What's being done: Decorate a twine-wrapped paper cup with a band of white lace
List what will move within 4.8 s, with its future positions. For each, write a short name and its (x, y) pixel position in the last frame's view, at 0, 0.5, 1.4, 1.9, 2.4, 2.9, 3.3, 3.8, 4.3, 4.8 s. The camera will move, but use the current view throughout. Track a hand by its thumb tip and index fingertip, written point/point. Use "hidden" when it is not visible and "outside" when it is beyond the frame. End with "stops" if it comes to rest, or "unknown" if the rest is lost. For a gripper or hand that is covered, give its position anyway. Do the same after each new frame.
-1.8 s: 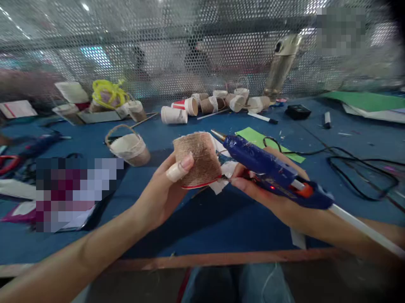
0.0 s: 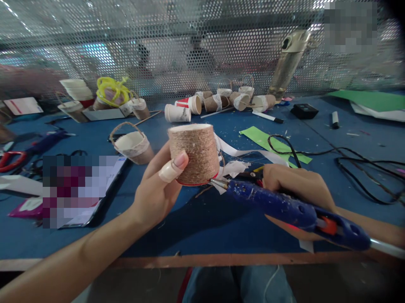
twine-wrapped paper cup: (194, 155) (190, 154) (189, 153) (189, 152) (201, 159) (201, 156) (199, 157) (205, 161) (209, 163) (212, 164)
blue hot glue gun: (289, 211) (285, 204) (286, 201) (284, 195) (276, 161) (285, 165) (316, 164) (302, 152) (295, 151) (288, 150)
left hand: (185, 151)/(198, 135) (179, 145)/(193, 134) (174, 142)/(186, 127) (173, 138)/(189, 132) (188, 147)/(200, 142) (184, 143)/(203, 138) (197, 150)/(203, 139) (201, 155)/(206, 139) (203, 157)/(210, 142) (204, 162)/(211, 145)
right hand: (263, 201)/(281, 204) (266, 198)/(280, 199) (263, 200)/(282, 199) (261, 193)/(279, 194) (238, 184)/(242, 153) (241, 184)/(246, 173) (256, 180)/(265, 176) (256, 170)/(256, 172) unknown

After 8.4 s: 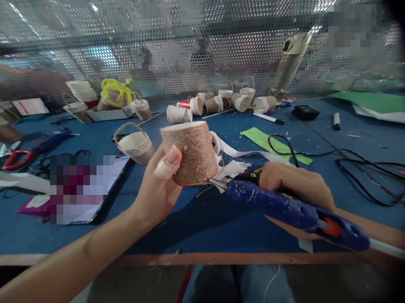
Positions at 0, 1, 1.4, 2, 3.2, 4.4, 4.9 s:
left hand: (177, 143)/(195, 136) (176, 145)/(191, 138) (169, 140)/(190, 134) (167, 140)/(187, 129) (169, 139)/(184, 131) (165, 138)/(183, 131) (165, 138)/(185, 130)
right hand: (260, 197)/(278, 206) (259, 188)/(279, 206) (260, 198)/(279, 202) (264, 199)/(279, 201) (260, 194)/(280, 203) (263, 200)/(281, 204) (263, 197)/(283, 202)

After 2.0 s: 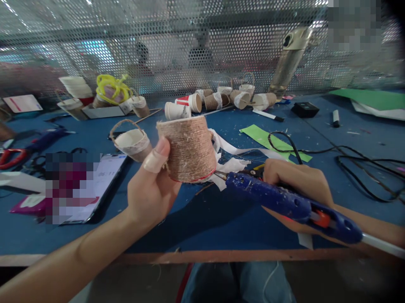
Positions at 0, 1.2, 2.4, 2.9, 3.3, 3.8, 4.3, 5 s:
blue hot glue gun: (286, 204) (287, 209) (289, 208) (290, 206) (290, 209) (290, 210) (289, 206) (280, 158)
left hand: (165, 136)/(185, 125) (166, 135)/(183, 127) (163, 135)/(182, 127) (163, 134)/(183, 126) (164, 134)/(184, 129) (162, 134)/(185, 129) (161, 134)/(177, 134) (163, 131)/(189, 129)
right hand: (264, 196)/(279, 198) (260, 191)/(281, 200) (263, 198)/(281, 201) (263, 194)/(284, 199) (264, 198)/(282, 201) (265, 200)/(283, 201) (266, 200)/(285, 199) (243, 174)/(252, 158)

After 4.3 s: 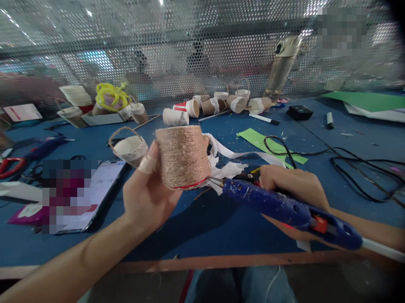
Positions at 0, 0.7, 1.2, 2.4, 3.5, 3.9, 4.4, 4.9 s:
twine-wrapped paper cup: (183, 157) (185, 156) (184, 155) (195, 159) (202, 164) stops
blue hot glue gun: (285, 210) (273, 162) (246, 149) (281, 160) (269, 159) (267, 160) (259, 166) (251, 161)
left hand: (158, 142)/(173, 142) (160, 139)/(184, 136) (159, 138)/(183, 135) (179, 147)/(192, 139) (184, 149)/(199, 146) (187, 151)/(204, 147) (199, 166)/(205, 148) (190, 162)/(202, 155)
right hand: (263, 204)/(280, 202) (239, 179)/(246, 162) (219, 167)/(227, 157) (237, 176)/(242, 173) (234, 178)/(241, 173) (231, 178)/(242, 171) (232, 191)/(244, 170) (231, 178)/(233, 164)

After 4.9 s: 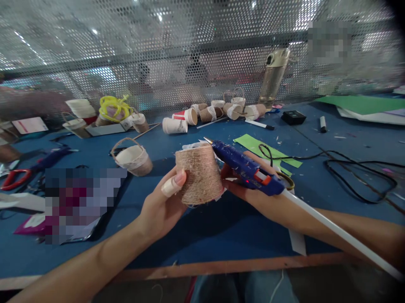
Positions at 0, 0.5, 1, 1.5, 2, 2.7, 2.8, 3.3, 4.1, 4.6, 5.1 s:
twine-wrapped paper cup: (199, 175) (190, 170) (192, 165) (187, 163) (184, 164) stops
blue hot glue gun: (244, 167) (266, 151) (349, 171) (278, 208) (277, 217) (278, 222) stops
left hand: (186, 171)/(197, 164) (176, 161)/(199, 153) (173, 158)/(195, 148) (176, 156)/(191, 152) (174, 161)/(186, 149) (178, 165)/(186, 147) (177, 164)/(185, 147) (174, 163)/(182, 149) stops
right hand: (226, 184)/(228, 171) (230, 164)/(241, 160) (250, 180)/(277, 175) (244, 217)/(252, 212) (251, 207)/(264, 213) (254, 203)/(269, 212) (253, 204)/(268, 212) (254, 208)/(270, 211) (251, 203)/(270, 212) (252, 201)/(269, 213) (254, 203)/(271, 212)

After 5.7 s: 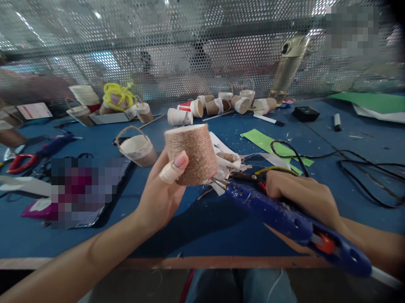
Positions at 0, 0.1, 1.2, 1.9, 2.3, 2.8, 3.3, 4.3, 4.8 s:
blue hot glue gun: (290, 222) (292, 226) (292, 222) (291, 221) (297, 226) stops
left hand: (185, 154)/(188, 140) (186, 154)/(190, 142) (178, 150)/(182, 141) (184, 150)/(191, 140) (182, 152)/(185, 143) (183, 152)/(192, 149) (182, 151)/(191, 141) (184, 149)/(194, 139) (181, 147)/(192, 137)
right hand: (267, 198)/(287, 211) (266, 199)/(287, 213) (264, 203)/(286, 209) (265, 208)/(287, 211) (265, 196)/(290, 211) (265, 200)/(288, 211) (267, 202)/(288, 210) (268, 206)/(290, 211) (269, 208)/(291, 211)

